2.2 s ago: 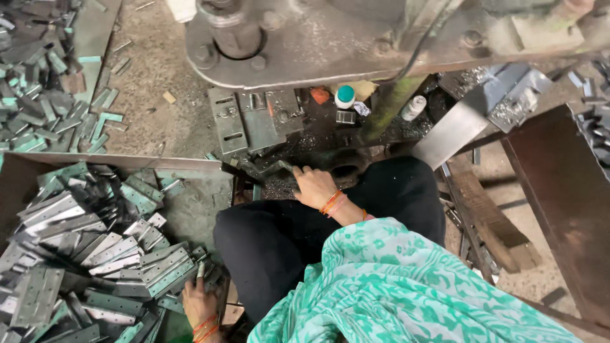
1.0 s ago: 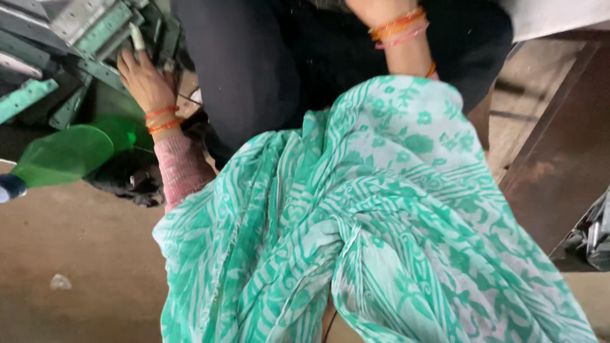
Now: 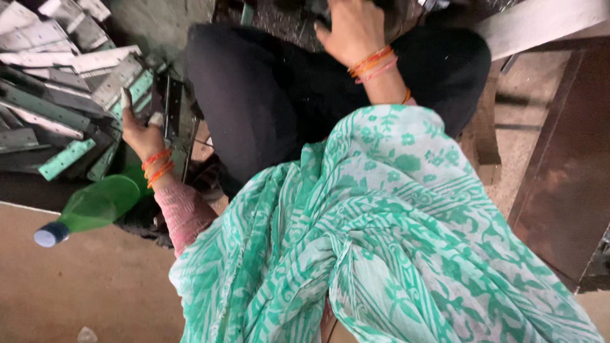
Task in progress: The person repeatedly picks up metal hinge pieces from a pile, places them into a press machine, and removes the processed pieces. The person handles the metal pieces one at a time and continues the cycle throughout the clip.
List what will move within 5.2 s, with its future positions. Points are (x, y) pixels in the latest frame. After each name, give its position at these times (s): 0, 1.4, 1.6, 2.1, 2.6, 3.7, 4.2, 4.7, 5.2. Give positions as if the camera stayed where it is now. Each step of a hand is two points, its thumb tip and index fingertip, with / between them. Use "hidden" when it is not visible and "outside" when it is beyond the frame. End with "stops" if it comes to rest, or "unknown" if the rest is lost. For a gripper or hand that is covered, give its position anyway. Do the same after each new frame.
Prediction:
steel hinge: (170, 107) outside outside outside outside outside outside outside outside
machine lever with black handle: hidden outside outside outside outside (318, 23) (314, 14) (308, 31) (309, 29)
left hand: (159, 112)/(120, 82) outside outside outside outside outside outside outside outside

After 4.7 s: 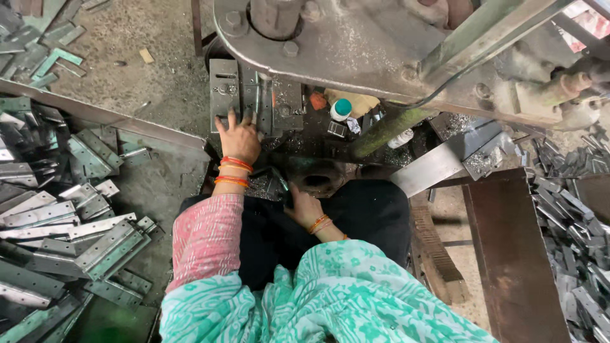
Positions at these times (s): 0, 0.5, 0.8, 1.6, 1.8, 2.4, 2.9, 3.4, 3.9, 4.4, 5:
steel hinge: (257, 100) (254, 100) (257, 96) (260, 96) (261, 95) (264, 92) (262, 85) (259, 81) (261, 81) (262, 77) (256, 113)
machine lever with black handle: (285, 191) (285, 189) (285, 181) (285, 179) (285, 184) (286, 177) (287, 193) (287, 188) (286, 178) (286, 195) (279, 181)
left hand: (258, 134)/(252, 116) (252, 123)/(250, 102) (256, 122)/(253, 105) (258, 121)/(254, 113) (260, 121)/(256, 113) (262, 111)/(258, 106) (264, 114)/(260, 104) (266, 100)/(258, 86) (265, 102)/(258, 91) (264, 100)/(259, 88) (258, 146)/(254, 142)
right hand: (283, 207)/(289, 178) (285, 207)/(292, 180) (289, 199)/(293, 175) (288, 196)/(291, 172) (285, 201)/(289, 170) (289, 194)/(294, 172) (284, 207)/(291, 176) (289, 203)/(292, 174) (289, 195)/(294, 172) (282, 208)/(289, 175) (281, 198)/(286, 177)

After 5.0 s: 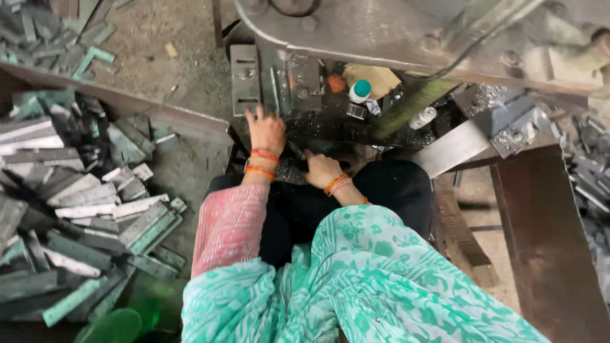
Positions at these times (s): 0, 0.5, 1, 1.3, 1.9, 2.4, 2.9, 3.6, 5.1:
steel hinge: (276, 92) (267, 101) (255, 111) (298, 112) (275, 93) (276, 87) (276, 75) (280, 65) (277, 70)
machine lever with black handle: (300, 157) (295, 156) (299, 145) (301, 157) (301, 157) (303, 172) (305, 169) (303, 153) (303, 156)
left hand: (279, 125)/(275, 122) (265, 125)/(263, 111) (256, 120)/(250, 116) (273, 109)/(273, 106) (280, 128)/(273, 101) (277, 120)/(273, 99) (274, 107)/(272, 94) (281, 95)/(278, 90) (277, 85)/(268, 70)
right hand: (303, 174)/(307, 155) (293, 175)/(301, 161) (285, 152)/(298, 129) (310, 116)/(321, 108) (291, 136)/(284, 111) (302, 191)/(299, 162) (304, 184)/(301, 159) (306, 170)/(305, 148) (308, 179)/(304, 156)

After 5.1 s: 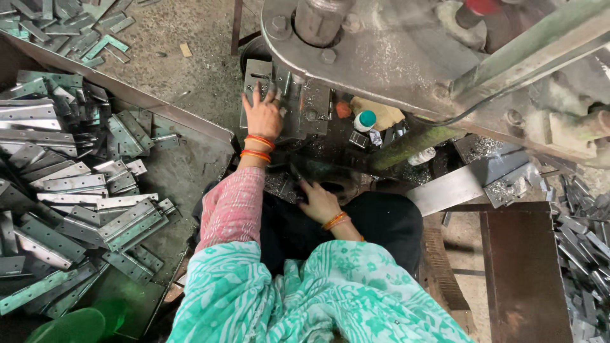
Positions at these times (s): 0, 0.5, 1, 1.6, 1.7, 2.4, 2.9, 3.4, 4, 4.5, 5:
steel hinge: hidden hidden hidden hidden hidden hidden hidden hidden hidden (151, 238) (220, 135)
left hand: (284, 108)/(278, 92) (180, 185)/(166, 164) (168, 209)/(162, 174) (151, 194)/(162, 176) (147, 192)/(161, 174) (157, 225)/(164, 200) (162, 229)/(156, 205) (173, 227)/(160, 209) (181, 232)/(170, 221) (149, 232)/(122, 217) (216, 142)/(201, 118)
right hand: (300, 205)/(301, 181) (299, 192)/(301, 170) (302, 190)/(309, 155) (460, 198)/(529, 245) (408, 195)/(391, 183) (304, 204)/(296, 177) stops

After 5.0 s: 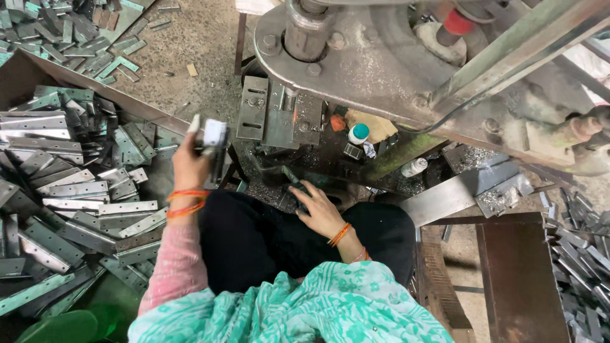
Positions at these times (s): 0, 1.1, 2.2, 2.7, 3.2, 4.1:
steel hinge: (215, 145) (278, 117) (278, 106) (284, 112) (285, 102) (287, 110)
machine lever with black handle: (295, 182) (290, 181) (290, 181) (291, 183) (295, 199) (296, 204)
left hand: (211, 151)/(198, 128) (278, 154)/(275, 135) (274, 150)/(276, 133) (276, 145)/(281, 127) (278, 140)/(282, 126) (283, 142)/(284, 126)
right hand: (297, 213)/(291, 187) (295, 214)/(288, 187) (298, 216)/(291, 184) (299, 207)/(302, 178) (294, 215)/(300, 185) (296, 218)/(302, 186)

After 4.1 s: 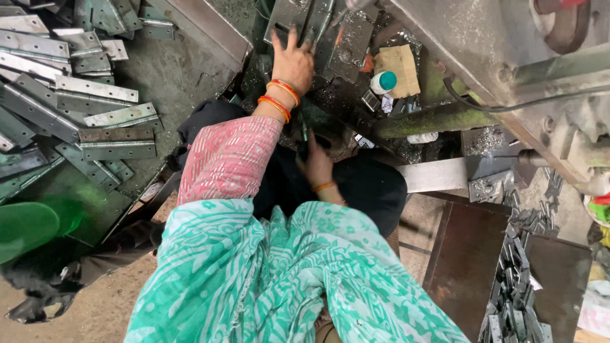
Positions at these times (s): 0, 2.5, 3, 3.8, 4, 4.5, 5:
steel hinge: (322, 27) hidden (318, 43) (349, 68) (357, 51) (319, 46) (322, 36)
machine lever with black handle: (304, 141) (306, 140) (313, 128) (324, 140) (324, 140) (324, 140) (310, 138)
left hand: (305, 65)/(310, 45) (325, 24)/(324, 20) (305, 79)/(303, 71) (332, 52)/(331, 43) (325, 41)/(323, 17) (310, 74)/(313, 41) (308, 65)/(319, 38)
right hand: (296, 154)/(312, 123) (297, 152)/(314, 123) (308, 141)/(317, 120) (349, 86)/(362, 69) (357, 72)/(373, 59) (309, 113)/(320, 85) (304, 151)/(312, 120)

